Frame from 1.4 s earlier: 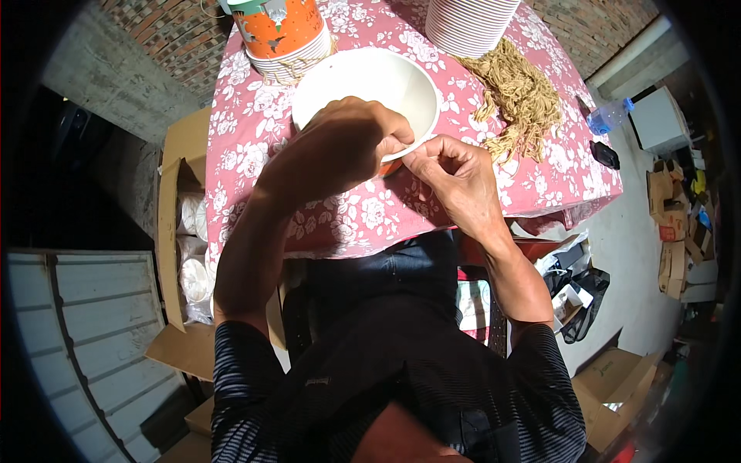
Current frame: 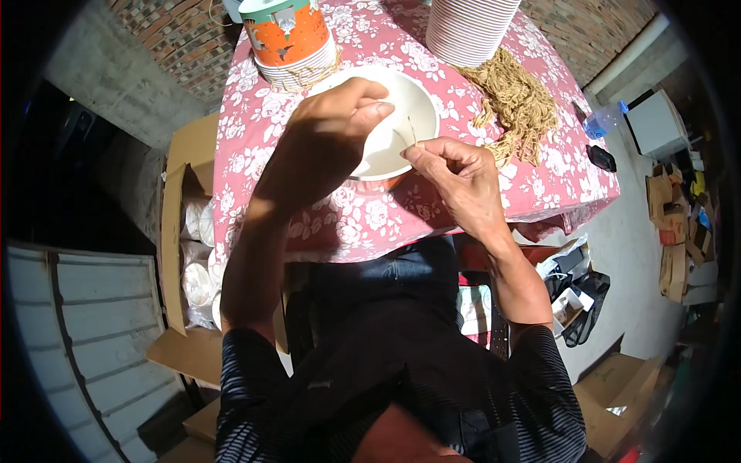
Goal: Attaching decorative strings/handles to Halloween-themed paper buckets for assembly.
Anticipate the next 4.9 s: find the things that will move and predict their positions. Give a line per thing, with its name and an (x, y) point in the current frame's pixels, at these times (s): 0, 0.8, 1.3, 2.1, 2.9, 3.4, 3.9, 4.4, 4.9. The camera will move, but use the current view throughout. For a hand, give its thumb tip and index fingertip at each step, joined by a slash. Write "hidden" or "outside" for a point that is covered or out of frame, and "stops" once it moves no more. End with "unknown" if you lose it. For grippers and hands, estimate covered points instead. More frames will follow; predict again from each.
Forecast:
tan twine string: (412, 134) (429, 163) (444, 129) (430, 151) (430, 154) (421, 163) (435, 150) stops
left hand: (374, 116)/(382, 105) (434, 148)/(430, 140) (437, 140)/(419, 148) (434, 154)/(438, 141) (421, 149)/(425, 148) (423, 151)/(416, 145) (419, 147)/(414, 153) (425, 133)/(412, 150) (429, 140)/(420, 149)
right hand: (412, 154)/(406, 156) (425, 166)/(430, 157) (471, 143)/(460, 140) (433, 166)/(432, 167) (425, 164)/(424, 158) (431, 164)/(431, 157) (435, 152)/(441, 149) stops

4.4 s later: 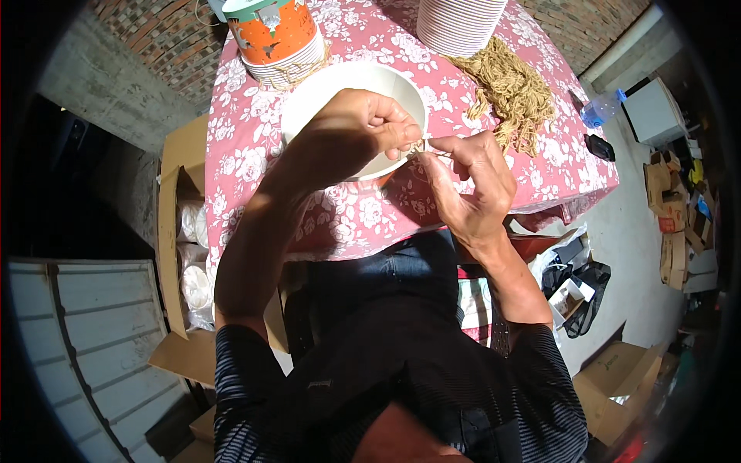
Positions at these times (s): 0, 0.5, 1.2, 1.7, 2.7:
tan twine string: (421, 147) (423, 144) (437, 143) (446, 165) (516, 114)
left hand: (416, 128)/(404, 146) (421, 135)/(411, 145) (423, 153)/(425, 143) (382, 175)/(391, 167) (339, 159)/(348, 155)
right hand: (426, 155)/(437, 144) (427, 151)/(435, 145) (456, 135)/(456, 138) (504, 161)/(502, 168) (626, 105)/(614, 93)

